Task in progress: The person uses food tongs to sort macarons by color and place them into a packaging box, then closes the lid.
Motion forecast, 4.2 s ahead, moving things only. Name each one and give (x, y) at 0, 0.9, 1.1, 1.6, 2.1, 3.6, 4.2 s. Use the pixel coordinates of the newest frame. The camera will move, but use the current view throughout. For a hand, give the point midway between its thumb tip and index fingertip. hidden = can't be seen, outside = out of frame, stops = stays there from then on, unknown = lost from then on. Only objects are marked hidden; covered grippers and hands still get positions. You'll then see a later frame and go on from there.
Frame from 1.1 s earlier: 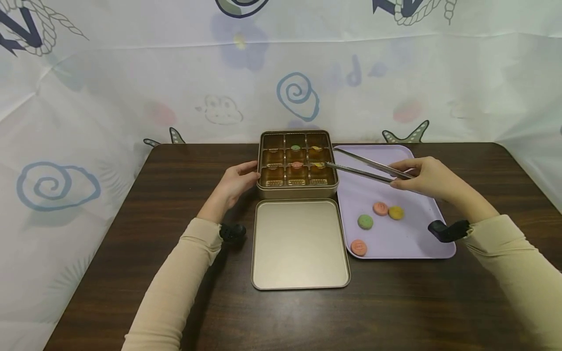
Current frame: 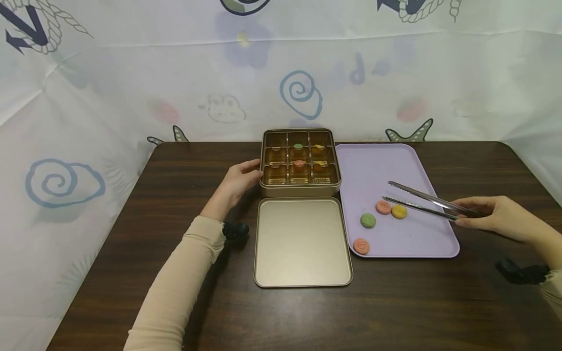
metal food tongs: (434, 205) (443, 221) (443, 222) (444, 220) (449, 199) (352, 175) (348, 180)
yellow macaron: (399, 212) (399, 210) (399, 210) (402, 207) (406, 181) (306, 167) (303, 172)
right hand: (445, 213) (457, 229) (458, 230) (458, 228) (460, 208) (356, 181) (350, 185)

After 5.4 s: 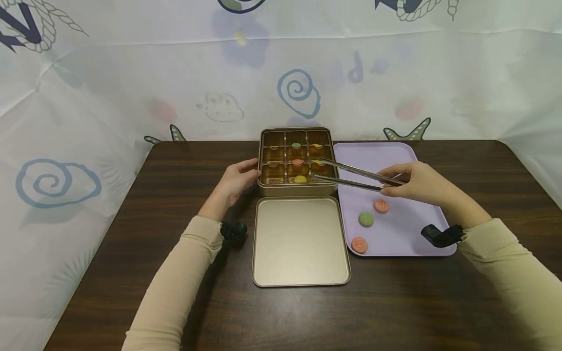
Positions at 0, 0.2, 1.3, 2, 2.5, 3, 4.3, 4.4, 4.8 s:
metal food tongs: (363, 178) (376, 180) (431, 212) (430, 218) (430, 216) (429, 195) (347, 146) (340, 146) (322, 149)
pink macaron: (381, 206) (381, 206) (381, 206) (381, 205) (383, 203) (383, 178) (302, 130) (296, 131) (282, 136)
right hand: (372, 184) (383, 186) (440, 217) (439, 224) (439, 222) (436, 203) (348, 149) (340, 149) (322, 154)

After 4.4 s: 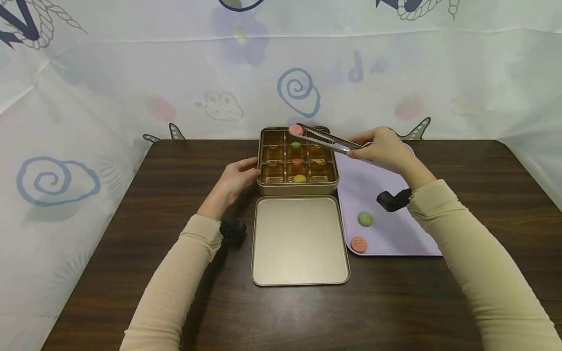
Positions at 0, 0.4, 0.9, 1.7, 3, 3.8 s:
metal food tongs: (340, 145) (322, 149) (316, 150) (328, 148) (402, 200) (412, 222)
pink macaron: (296, 130) (282, 135) (273, 147) stops
right hand: (340, 148) (322, 153) (315, 155) (331, 152) (411, 207) (423, 227)

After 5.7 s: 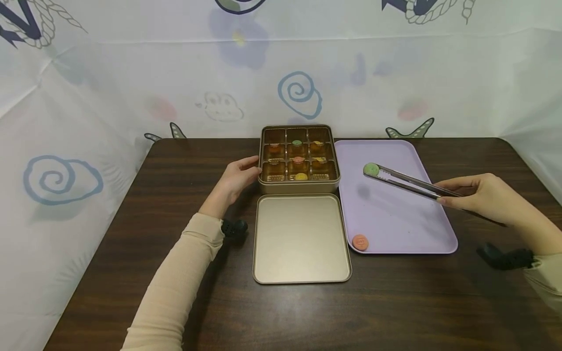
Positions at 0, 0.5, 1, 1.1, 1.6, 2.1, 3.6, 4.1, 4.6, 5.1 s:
metal food tongs: (420, 186) (406, 162) (368, 148) (360, 148) (325, 159) (318, 165) (361, 162) (388, 186) (406, 214) (410, 234)
green macaron: (371, 170) (357, 139) (322, 128) (313, 129) (284, 146) (278, 153) (277, 161) stops
right hand: (427, 195) (410, 167) (371, 152) (362, 153) (328, 164) (321, 168) (367, 167) (397, 192) (420, 219) (423, 236)

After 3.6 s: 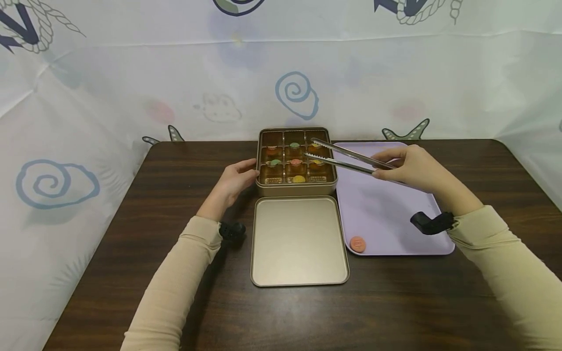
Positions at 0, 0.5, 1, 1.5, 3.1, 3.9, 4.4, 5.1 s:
metal food tongs: (357, 163) (385, 186) (404, 214) (408, 235) (410, 224) (383, 179) (347, 169) (319, 178)
pink macaron: (357, 244) (357, 244) (357, 244) (357, 244) (360, 213) (334, 164) (300, 155) (277, 171)
right hand: (364, 168) (394, 192) (417, 220) (421, 236) (422, 230) (389, 185) (352, 174) (325, 182)

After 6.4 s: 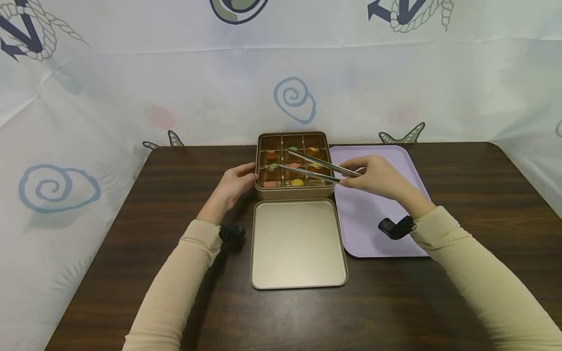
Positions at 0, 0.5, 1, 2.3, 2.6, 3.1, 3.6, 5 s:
metal food tongs: (326, 171) (372, 162) (412, 165) (458, 188) (460, 196) (461, 200) stops
right hand: (333, 176) (374, 168) (413, 172) (460, 187) (461, 192) (459, 197) (457, 197) (378, 209)

